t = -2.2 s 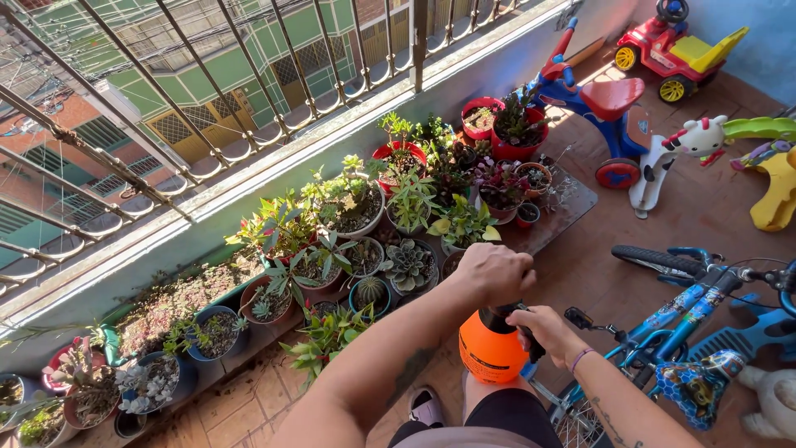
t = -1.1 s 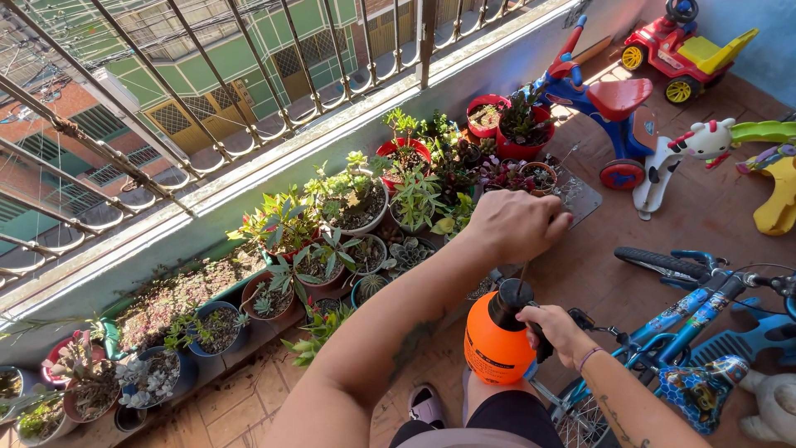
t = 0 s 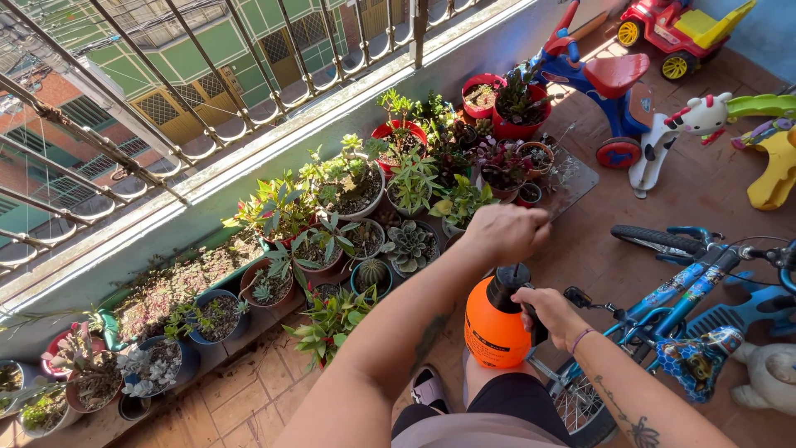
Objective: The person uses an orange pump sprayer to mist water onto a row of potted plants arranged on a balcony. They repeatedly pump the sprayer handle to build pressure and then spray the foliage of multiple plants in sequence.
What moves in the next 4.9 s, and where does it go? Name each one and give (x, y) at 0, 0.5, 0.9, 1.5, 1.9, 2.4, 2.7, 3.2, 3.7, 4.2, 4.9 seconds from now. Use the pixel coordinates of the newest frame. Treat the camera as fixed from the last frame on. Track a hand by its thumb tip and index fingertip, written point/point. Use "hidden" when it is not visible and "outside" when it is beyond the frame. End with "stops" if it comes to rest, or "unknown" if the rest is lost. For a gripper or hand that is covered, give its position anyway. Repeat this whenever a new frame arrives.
left hand: (555, 226)/(532, 235) (567, 204)/(543, 218) (557, 246)/(537, 253) (575, 202)/(555, 213) (540, 271)/(524, 277) (568, 184)/(542, 201) (550, 247)/(531, 256) (562, 198)/(539, 215) (534, 260)/(519, 266) (562, 192)/(543, 203) (548, 235)/(527, 245)

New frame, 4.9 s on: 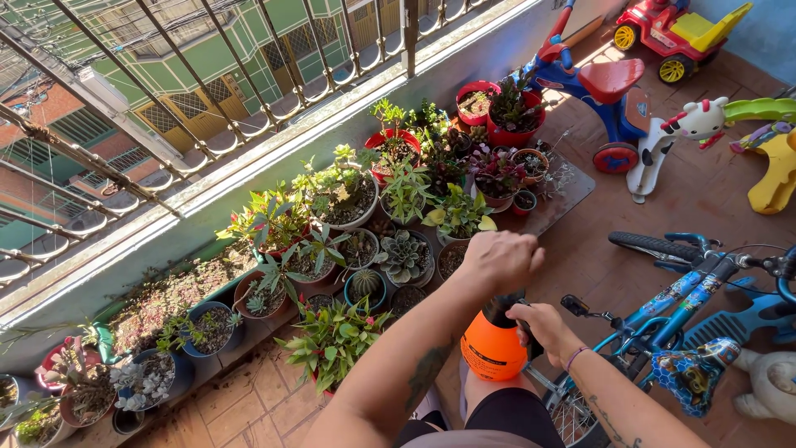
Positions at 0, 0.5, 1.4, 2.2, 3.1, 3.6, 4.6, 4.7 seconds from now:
orange pump sprayer: (495, 340) (497, 345) (494, 348) (444, 323) (459, 296) (463, 296) (469, 285) (471, 284)
left hand: (546, 251)/(526, 260) (539, 258)/(529, 262) (531, 278)/(513, 284) (400, 324)/(411, 352) (413, 303)/(424, 340) (417, 301)/(427, 337) (432, 279)/(422, 319) (434, 277)/(424, 317)
right hand: (508, 313)/(523, 327) (512, 313)/(522, 329) (508, 316)/(520, 327) (486, 261)/(473, 269) (498, 236)/(491, 237) (504, 237)/(497, 237) (513, 226)/(500, 230) (515, 224)/(503, 228)

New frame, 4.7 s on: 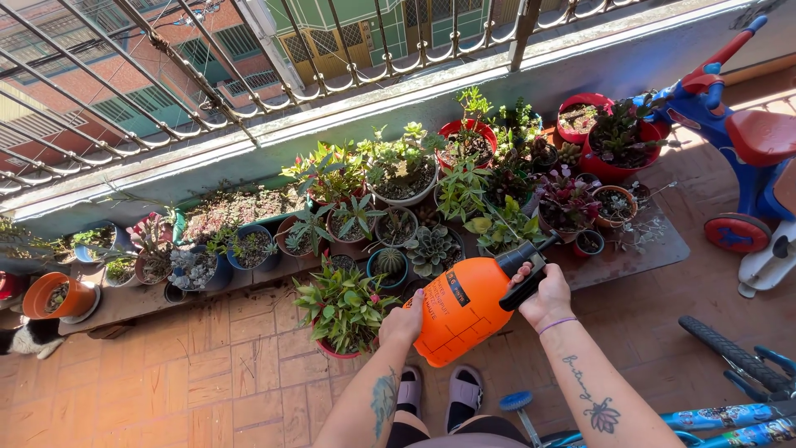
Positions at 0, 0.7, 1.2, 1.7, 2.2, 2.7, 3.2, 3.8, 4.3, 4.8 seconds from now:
orange pump sprayer: (465, 307) (479, 310) (483, 309) (481, 310) (479, 313) (468, 315) (395, 319) (338, 300) (328, 288) (328, 278)
left hand: (424, 286)/(407, 318) (437, 289)/(414, 315) (438, 288)/(419, 312) (437, 290)/(416, 313) (437, 291)/(417, 316) (424, 294)/(408, 323) (356, 295)/(354, 327) (303, 270)/(305, 299) (296, 259)/(300, 290) (296, 247)/(301, 280)
right hand: (542, 266)/(526, 264) (556, 264)/(540, 263) (562, 263)/(545, 262) (560, 265)/(543, 263) (558, 266)/(541, 265) (542, 265)/(525, 265) (458, 271)/(444, 272) (400, 268)/(388, 266) (382, 255)/(370, 253) (382, 249)/(371, 247)

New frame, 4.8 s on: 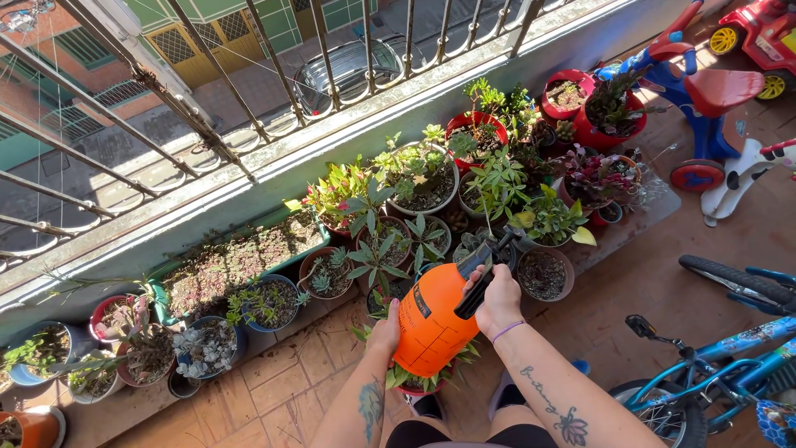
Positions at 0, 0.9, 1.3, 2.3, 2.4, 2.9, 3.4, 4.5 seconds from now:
orange pump sprayer: (440, 315) (439, 325) (439, 331) (444, 335) (444, 335) (451, 336) stops
left hand: (398, 293)/(391, 325) (395, 305)/(384, 334) (395, 311)/(384, 338) (401, 314)/(388, 341) (402, 314)/(388, 341) (408, 311)/(390, 336) (420, 307)/(400, 332) (415, 307)/(393, 332)
right hand: (494, 269)/(481, 270) (493, 277)/(480, 277) (493, 281)/(480, 282) (502, 286)/(489, 288) (503, 287)/(490, 289) (514, 291)/(501, 290) (526, 294)/(512, 293) (522, 294)/(509, 294)

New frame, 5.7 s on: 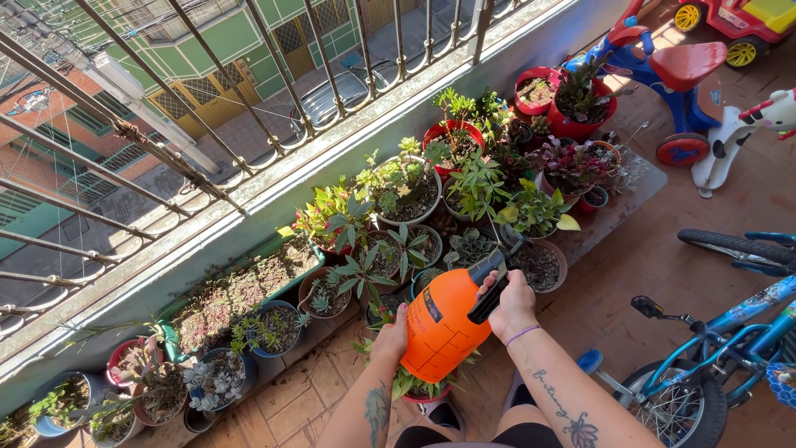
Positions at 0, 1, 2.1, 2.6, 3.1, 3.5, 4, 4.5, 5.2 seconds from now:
orange pump sprayer: (448, 321) (449, 323) (434, 322) (435, 318) (435, 321) (432, 326) (436, 329) (443, 326) (454, 313)
left hand: (404, 299)/(393, 328) (406, 301)/(392, 329) (388, 305)/(381, 333) (391, 301)/(383, 329) (390, 304)/(383, 331) (387, 309)/(381, 340) (393, 312)/(387, 347) (400, 307)/(389, 339) (411, 291)/(398, 324)
right hand: (508, 273)/(496, 275) (510, 276)/(497, 278) (489, 269)/(476, 271) (492, 267)/(478, 269) (491, 270)/(478, 271) (488, 270)/(474, 272) (491, 273)/(479, 275) (503, 273)/(489, 274) (518, 266)/(504, 267)

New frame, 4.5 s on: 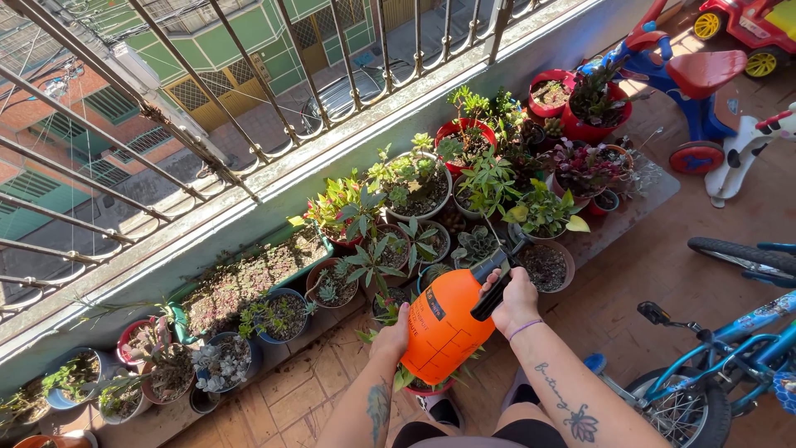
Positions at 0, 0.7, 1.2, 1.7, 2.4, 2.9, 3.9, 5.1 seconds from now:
orange pump sprayer: (450, 321) (461, 309) (448, 310) (443, 316) (452, 307) (450, 300) (444, 309) (447, 327)
left hand: (409, 300)/(395, 332) (420, 285)/(404, 317) (409, 288)/(396, 322) (401, 297)/(390, 332) (411, 286)/(397, 319) (409, 279)/(396, 310) (403, 291)/(390, 324) (406, 306)/(391, 339)
right hand: (512, 272)/(497, 272) (527, 265)/(514, 265) (511, 261)/(498, 262) (502, 264)/(488, 265) (516, 257)/(502, 258) (517, 250)/(503, 251) (507, 260)/(493, 261) (506, 277)/(493, 279)

